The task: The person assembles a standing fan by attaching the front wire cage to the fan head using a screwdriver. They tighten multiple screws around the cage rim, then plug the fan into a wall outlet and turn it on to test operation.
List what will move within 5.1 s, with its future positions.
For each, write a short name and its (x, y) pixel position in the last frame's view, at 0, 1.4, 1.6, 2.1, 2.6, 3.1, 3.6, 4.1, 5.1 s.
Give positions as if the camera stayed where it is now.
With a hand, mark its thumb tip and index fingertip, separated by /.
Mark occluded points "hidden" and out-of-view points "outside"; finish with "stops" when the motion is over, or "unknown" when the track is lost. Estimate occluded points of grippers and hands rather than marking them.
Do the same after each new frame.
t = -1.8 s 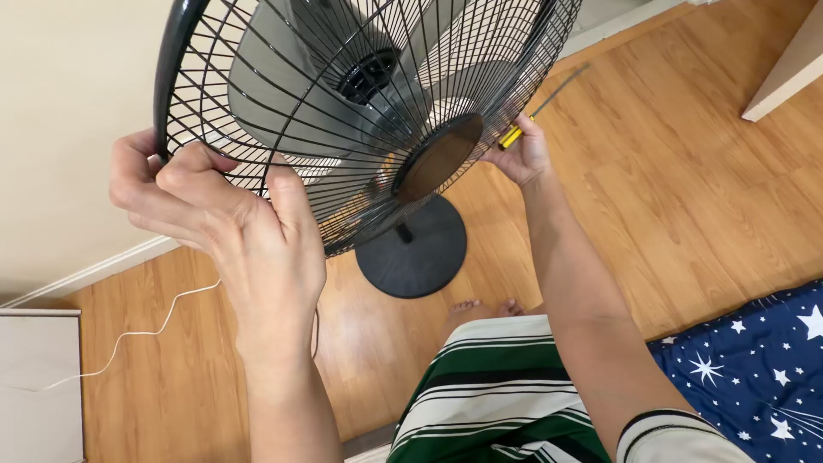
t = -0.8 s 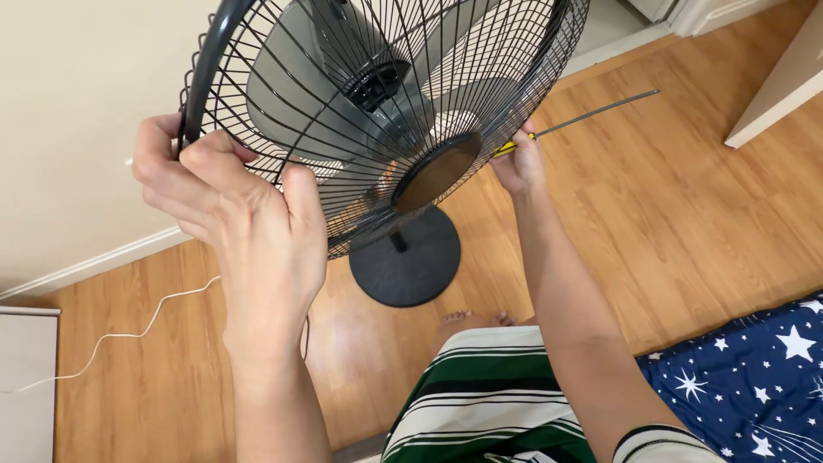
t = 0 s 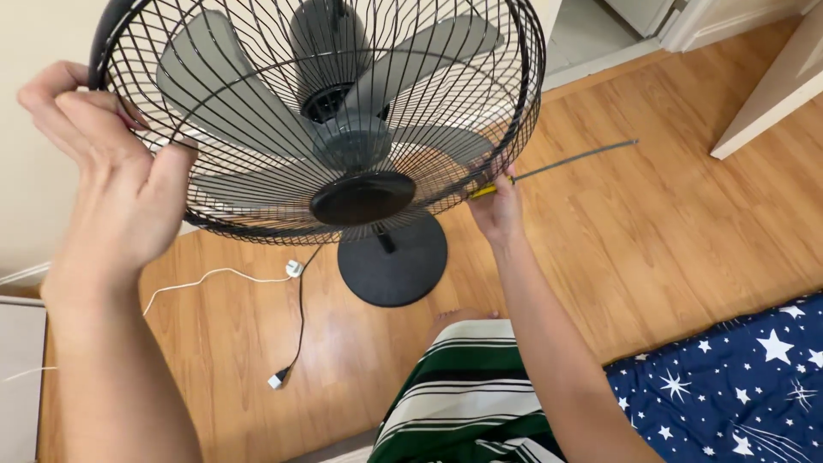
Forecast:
black wire fan cage: (332, 122) (346, 117) (344, 122) (340, 130) (341, 131) (339, 128) (335, 122) (342, 121) (352, 116)
yellow and black screwdriver: (538, 171) outside outside outside outside outside outside outside outside
left hand: (170, 158)/(125, 142) (205, 143)/(161, 124) (197, 146)/(153, 125) (204, 150)/(163, 127) (211, 145)/(170, 122) (209, 143)/(167, 116) (214, 133)/(171, 100) (218, 130)/(180, 99) (232, 129)/outside
right hand: (489, 164)/(492, 157) outside outside (484, 7)/outside (491, 2)/outside outside outside outside outside

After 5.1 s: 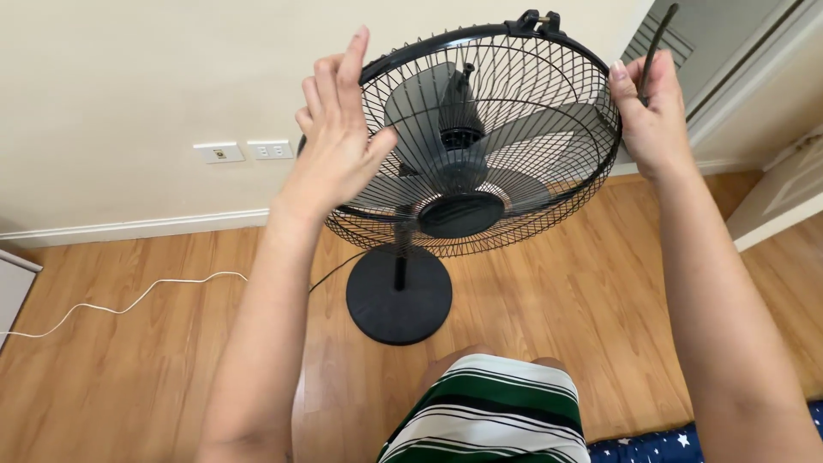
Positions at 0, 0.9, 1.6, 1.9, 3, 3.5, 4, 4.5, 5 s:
black wire fan cage: (468, 148) (460, 157) (465, 170) (467, 164) (466, 160) (467, 162) (474, 165) stops
yellow and black screwdriver: (647, 71) (651, 89) (505, 291) (469, 262) (474, 253) (474, 256) (475, 249) (475, 252) (481, 247)
left hand: (384, 137)/(360, 34) (379, 143)/(368, 95) (366, 149)/(359, 106) (368, 149)/(356, 105) (361, 155)/(352, 104) (357, 164)/(356, 102) (368, 171)/(366, 113) (384, 182)/(379, 123) (376, 175)/(366, 113)
right hand: (614, 67)/(626, 77) (615, 69)/(613, 81) (491, 278)/(492, 271) (459, 246)/(462, 229) (467, 239)/(461, 223) (466, 241)/(463, 232) (470, 231)/(457, 219) (469, 233)/(456, 222) (476, 229)/(458, 219)

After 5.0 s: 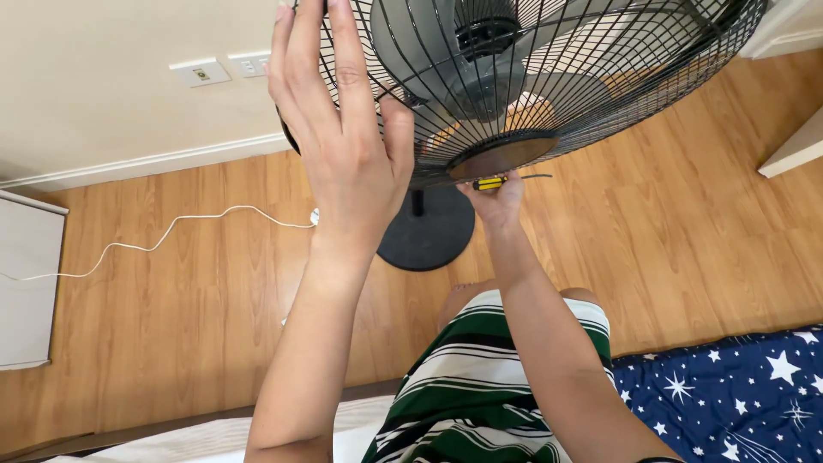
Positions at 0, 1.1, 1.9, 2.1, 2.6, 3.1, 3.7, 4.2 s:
black wire fan cage: (512, 80) (525, 73) (540, 60) (524, 62) (521, 60) (516, 68) (513, 73) (502, 53)
left hand: (369, 113)/(338, 15) (366, 16)/outside outside outside outside (348, 7)/outside (333, 18)/outside outside

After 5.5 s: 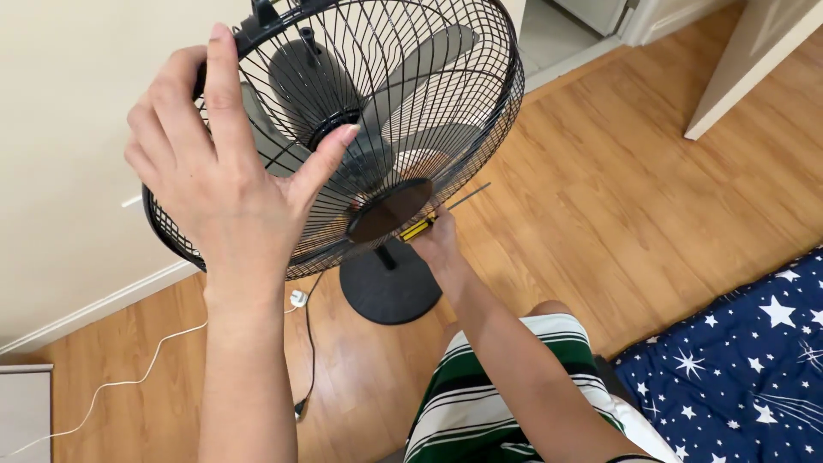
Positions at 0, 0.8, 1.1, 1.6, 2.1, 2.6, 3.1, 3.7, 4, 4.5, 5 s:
black wire fan cage: (354, 139) (379, 140) (377, 143) (328, 158) (349, 155) (352, 149) (329, 180) (322, 188) (325, 177) stops
yellow and black screwdriver: (442, 213) (447, 214) (445, 212) (575, 174) outside outside outside outside outside outside outside
left hand: (329, 137)/(222, 50) (362, 142)/(255, 44) (358, 144)/(254, 37) (348, 141)/(244, 43) (336, 154)/(247, 58) (339, 156)/(252, 47) (347, 173)/(262, 67) (347, 176)/(269, 77) (346, 174)/(266, 68) (344, 179)/(264, 72) (345, 168)/(263, 66)
right hand: (432, 197)/(415, 184) (438, 199)/(415, 189) (436, 199)/(413, 189) (571, 166)/(571, 182) (644, 4)/outside (594, 11)/outside outside outside outside outside outside

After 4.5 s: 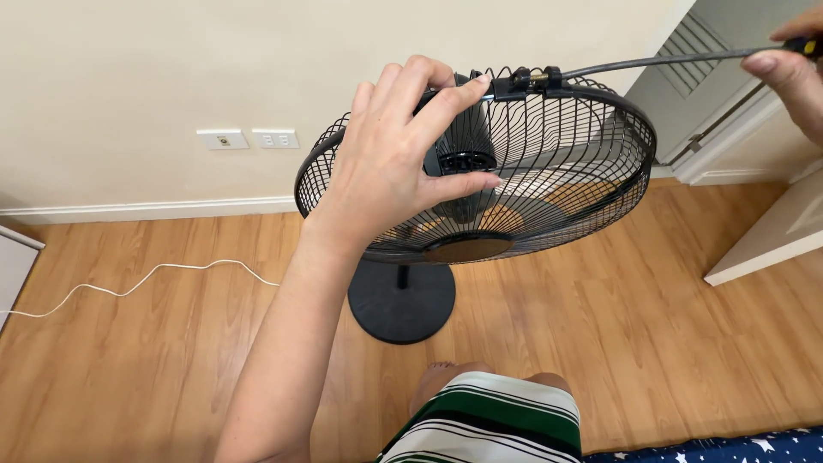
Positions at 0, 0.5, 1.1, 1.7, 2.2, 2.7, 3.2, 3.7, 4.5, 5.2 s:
black wire fan cage: (476, 183) (475, 184) (477, 183) (527, 169) (533, 157) (529, 158) (552, 162) (550, 193) (537, 204) (544, 207)
yellow and black screwdriver: (733, 54) (733, 73) (740, 65) (718, 77) (710, 113) (696, 101) (721, 88) (747, 76) (760, 109) (758, 94)
left hand: (488, 190)/(480, 84) (494, 182)/(481, 79) (497, 180)/(484, 82) (473, 178)/(467, 71) (465, 176)/(452, 69) (464, 179)/(448, 75) (493, 178)/(488, 68) (533, 186)/(528, 78) (534, 191)/(530, 83) (537, 195)/(539, 83)
right hand: (748, 66)/(766, 55) (744, 88)/(770, 82) (728, 94)/(764, 91) (763, 97)/(762, 66) (716, 136)/(734, 94) (705, 121)/(717, 83) (746, 108)/(793, 88) (794, 76)/(817, 57) (786, 142)/outside (792, 116)/(815, 93)

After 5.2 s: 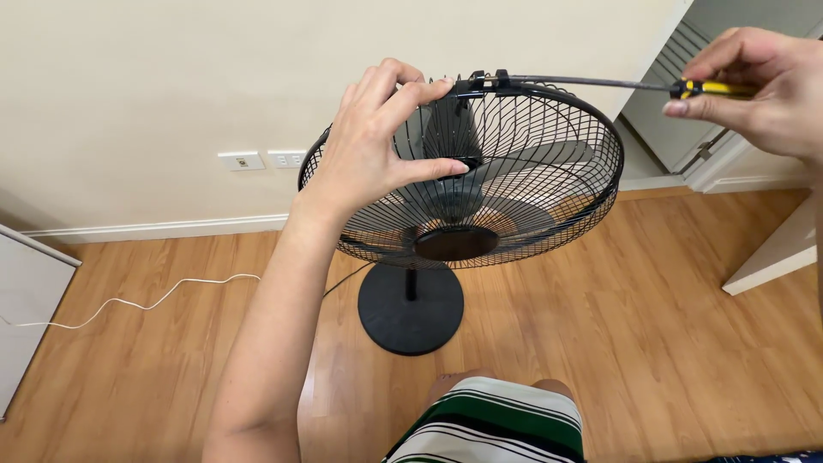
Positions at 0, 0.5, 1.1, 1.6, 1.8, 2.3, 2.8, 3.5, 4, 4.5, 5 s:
yellow and black screwdriver: (649, 86) (661, 95) (658, 94) (657, 96) (663, 93) (660, 78) (660, 80) (663, 83) (657, 90) (664, 81) (672, 62)
right hand: (676, 102)/(693, 82) (686, 120)/(718, 81) (687, 123)/(715, 88) (692, 80)/(691, 78) (690, 107)/(713, 89) (697, 90)/(696, 72) (700, 67)/(689, 80) (690, 110)/(711, 83) (690, 98)/(681, 88) (689, 88)/(696, 77) (695, 77)/(698, 64)

